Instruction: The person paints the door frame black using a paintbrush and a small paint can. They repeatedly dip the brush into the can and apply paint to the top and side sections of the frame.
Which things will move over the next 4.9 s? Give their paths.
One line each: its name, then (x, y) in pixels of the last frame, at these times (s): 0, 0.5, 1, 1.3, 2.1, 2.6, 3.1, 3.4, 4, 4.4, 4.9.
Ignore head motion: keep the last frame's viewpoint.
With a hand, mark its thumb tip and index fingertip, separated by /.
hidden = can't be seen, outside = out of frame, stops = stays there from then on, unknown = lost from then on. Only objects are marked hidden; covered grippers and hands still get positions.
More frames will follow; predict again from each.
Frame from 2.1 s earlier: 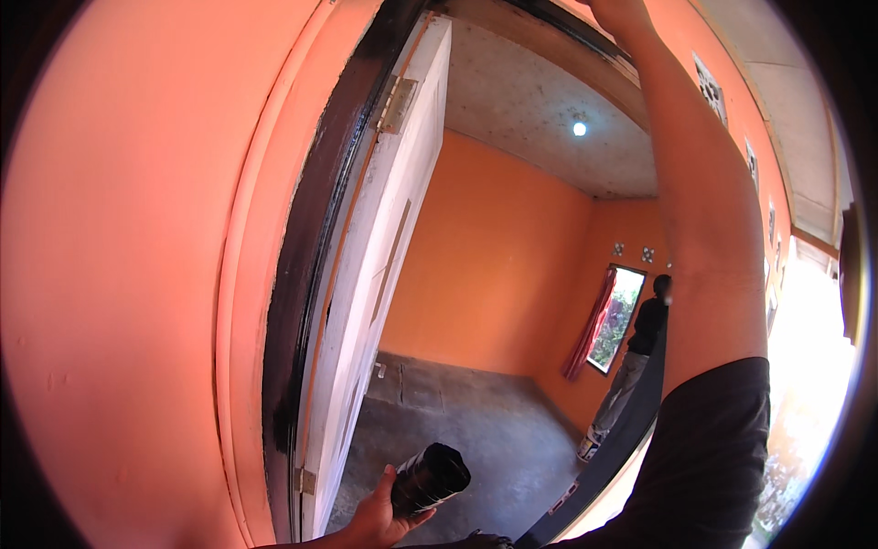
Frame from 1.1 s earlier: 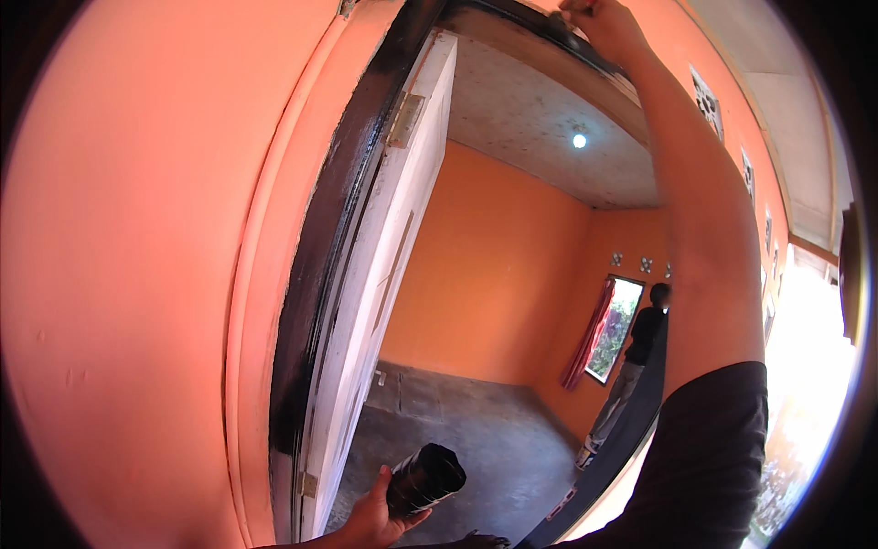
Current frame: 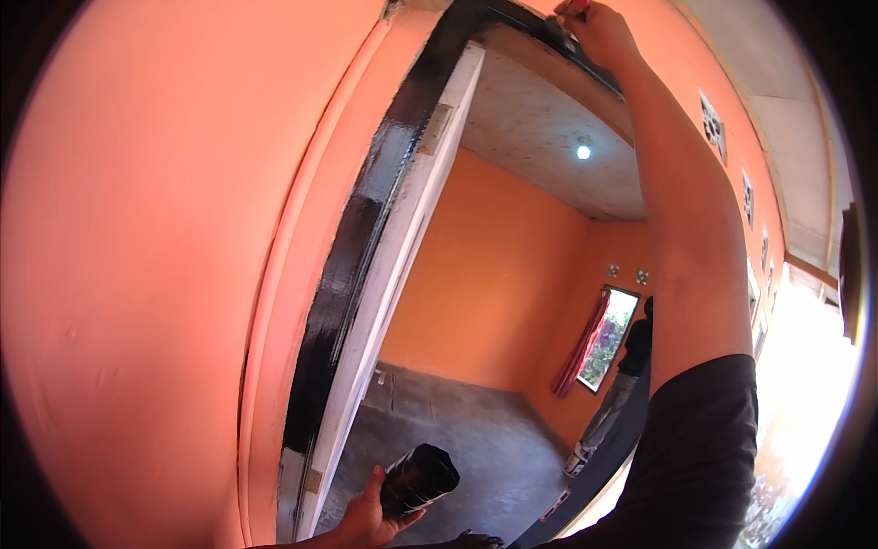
small black paint can: (420, 482) (419, 487) (435, 496) (426, 509) outside outside outside outside hidden hidden hidden
red-tipped paintbrush: (569, 14) (616, 51) (700, 136) (673, 292) outside outside outside hidden hidden hidden hidden
left hand: (378, 470)/(404, 474) (378, 475)/(404, 478) (393, 488)/(420, 490) (385, 509)/(412, 505) outside outside outside unknown
right hand: (563, 17)/(571, 16) (606, 50)/(615, 55) (697, 136)/(696, 130) (675, 300)/(672, 294) outside outside outside unknown

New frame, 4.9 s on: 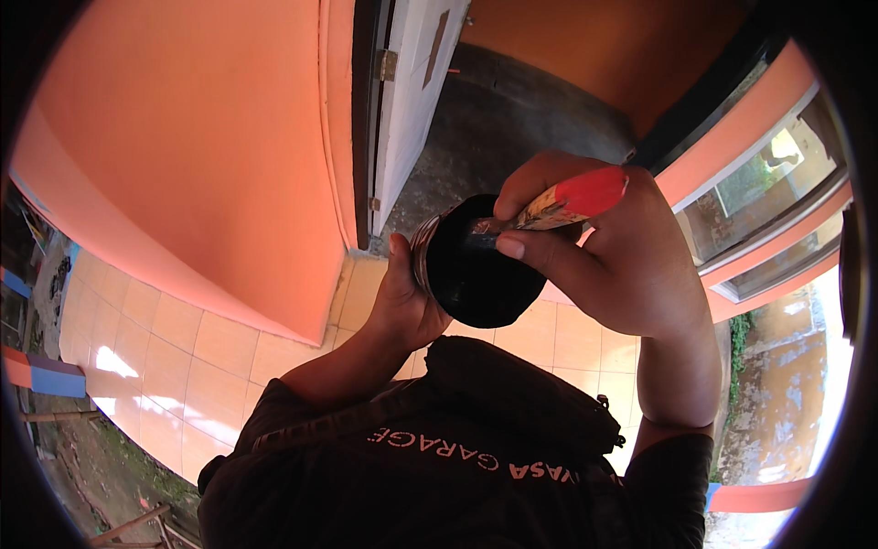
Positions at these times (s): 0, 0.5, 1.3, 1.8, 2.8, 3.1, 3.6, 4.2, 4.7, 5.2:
small black paint can: (479, 262) (476, 236) (463, 200) (457, 169) (497, 116) (486, 72) (485, 40) (502, 42) (504, 39) (506, 34)
red-tipped paintbrush: (539, 215) (570, 163) (539, 191) (543, 118) (733, 25) hidden hidden hidden hidden hidden
left hand: (383, 226)/(465, 210) (381, 210)/(466, 194) (387, 195)/(455, 191) (390, 166)/(441, 159) (456, 114)/(493, 115) (446, 68)/(480, 70) (453, 37)/(476, 38) (470, 37)/(494, 40) (472, 34)/(497, 38) (475, 30)/(498, 33)
right hand: (516, 240)/(519, 221) (536, 181)/(543, 159) (521, 193)/(535, 168) (583, 103)/(572, 100) (740, 38)/(744, 39) unknown

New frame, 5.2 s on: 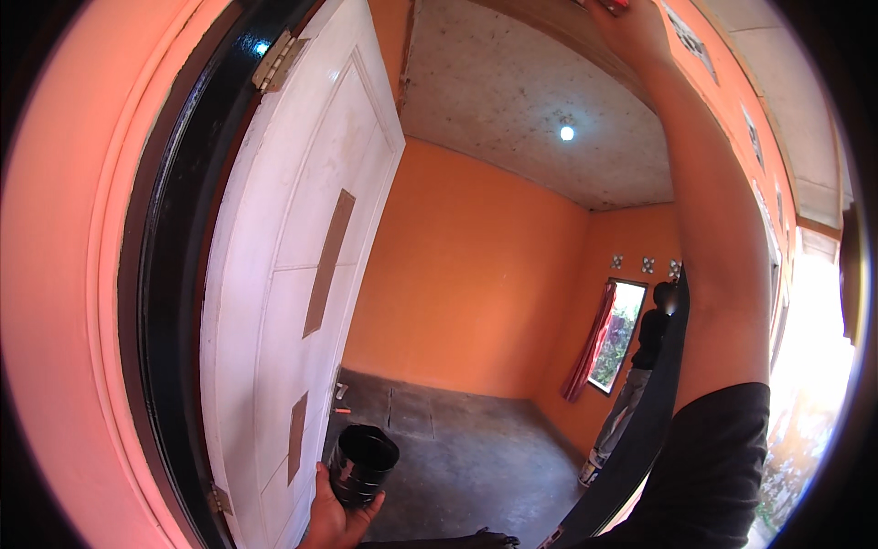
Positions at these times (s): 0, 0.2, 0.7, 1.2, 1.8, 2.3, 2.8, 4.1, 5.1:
small black paint can: (362, 465) (365, 465) (357, 463) (375, 465) (398, 473) (422, 479) (410, 478) (452, 485) (460, 489)
red-tipped paintbrush: (606, 3) (615, 10) (617, 14) (619, 18) (638, 33) (698, 95) (665, 66) (733, 135) (722, 126)
left hand: (318, 465)/(351, 464) (321, 463)/(354, 462) (316, 462)/(348, 461) (329, 463)/(362, 463) (355, 474)/(386, 471) (378, 478)/(409, 477) (369, 480)/(398, 477) (414, 486)/(442, 483) (422, 489)/(449, 485)
right hand: outside (621, 14)/(610, 3) outside (622, 22)/(619, 12) (640, 42)/(637, 29) (699, 100)/(697, 89) (664, 68)/(660, 57) (732, 135)/(729, 125) (723, 130)/(721, 118)

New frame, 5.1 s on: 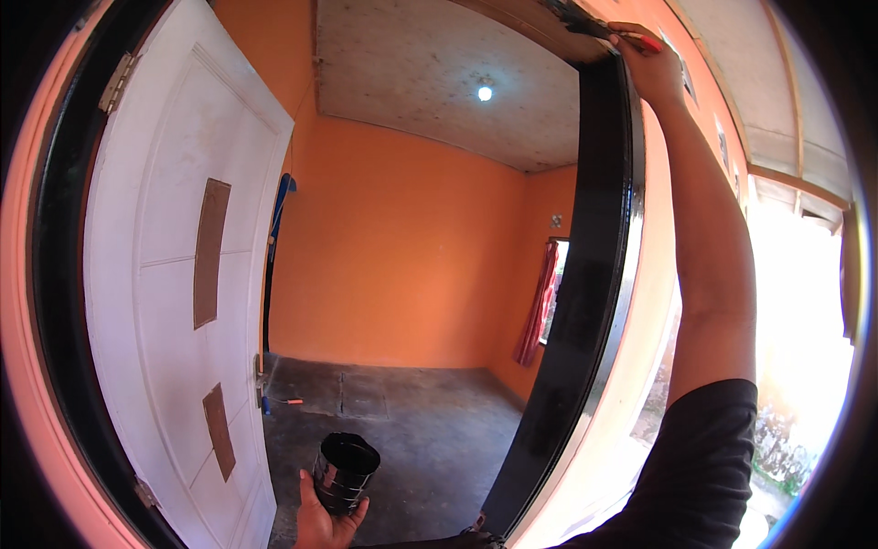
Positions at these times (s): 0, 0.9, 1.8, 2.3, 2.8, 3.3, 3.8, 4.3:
red-tipped paintbrush: (610, 33) (595, 10) (642, 55) (627, 27) (652, 57) (605, 28) (641, 43) (632, 39)
right hand: (612, 36)/(609, 24) (598, 15)/(597, 6) (637, 54)/(637, 45) (622, 33)/(621, 22) (643, 57)/(643, 49) (614, 31)/(612, 25) (632, 44)/(633, 37) (625, 40)/(626, 33)

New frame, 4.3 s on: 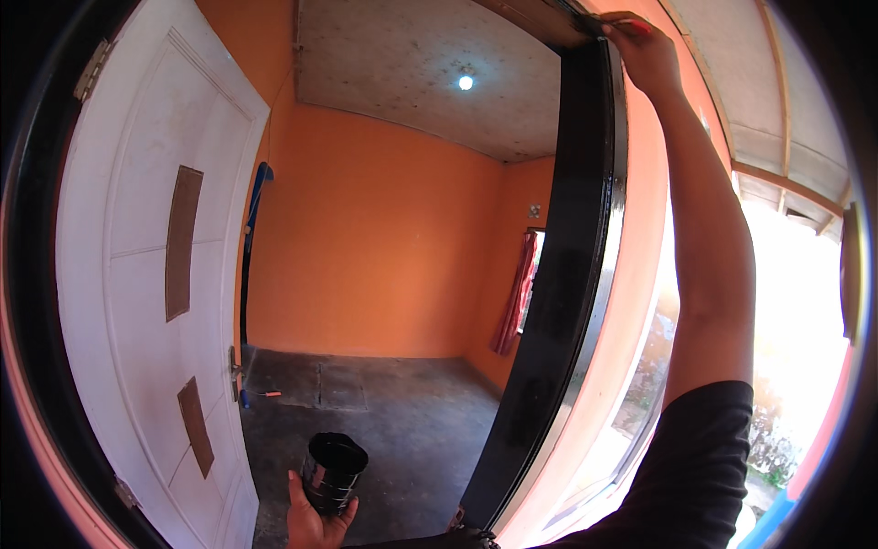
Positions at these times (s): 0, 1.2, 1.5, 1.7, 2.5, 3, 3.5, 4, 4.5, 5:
small black paint can: (333, 472) (246, 460) (224, 458) (222, 461) (290, 483) (336, 493) (307, 536) outside hidden hidden
red-tipped paintbrush: (612, 25) outside outside outside outside (633, 45) (630, 153) outside hidden hidden
left hand: (290, 473)/(321, 471) (208, 460)/(235, 457) (189, 459)/(217, 458) (187, 461)/(215, 460) unknown
right hand: (604, 25)/(606, 20) outside outside outside (565, 0)/outside (622, 45)/(621, 37) (639, 166)/(633, 150) outside unknown

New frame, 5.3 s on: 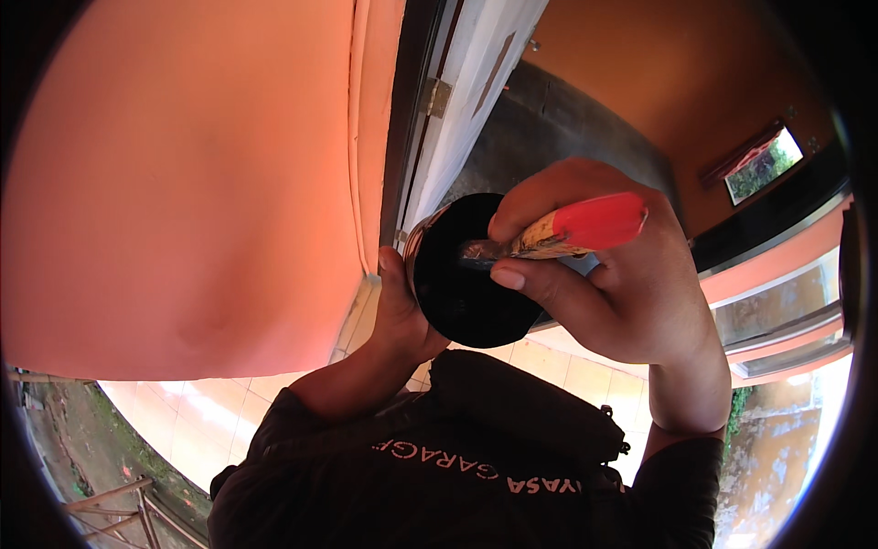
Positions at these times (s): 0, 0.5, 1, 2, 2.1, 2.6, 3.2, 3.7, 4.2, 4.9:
small black paint can: (475, 270) (478, 277) (492, 253) (521, 233) (522, 232) (526, 221) (564, 194) (583, 145) (579, 92) (595, 89)
red-tipped paintbrush: (549, 237) (535, 245) (603, 175) (610, 187) (606, 189) (629, 204) (724, 154) hidden hidden hidden
left hand: (448, 246)/(482, 215) (430, 249)/(490, 221) (394, 236)/(467, 206) (437, 221)/(496, 206) (437, 221)/(496, 207) (448, 213)/(499, 200) (517, 189)/(544, 183) (546, 134)/(575, 140) (542, 79)/(569, 86) (560, 73)/(587, 82)
right hand: (512, 267)/(521, 242) (510, 271)/(518, 244) (605, 163)/(604, 139) (623, 172)/(619, 165) (630, 166)/(624, 162) (609, 205)/(628, 184) (750, 171)/(746, 168) unknown

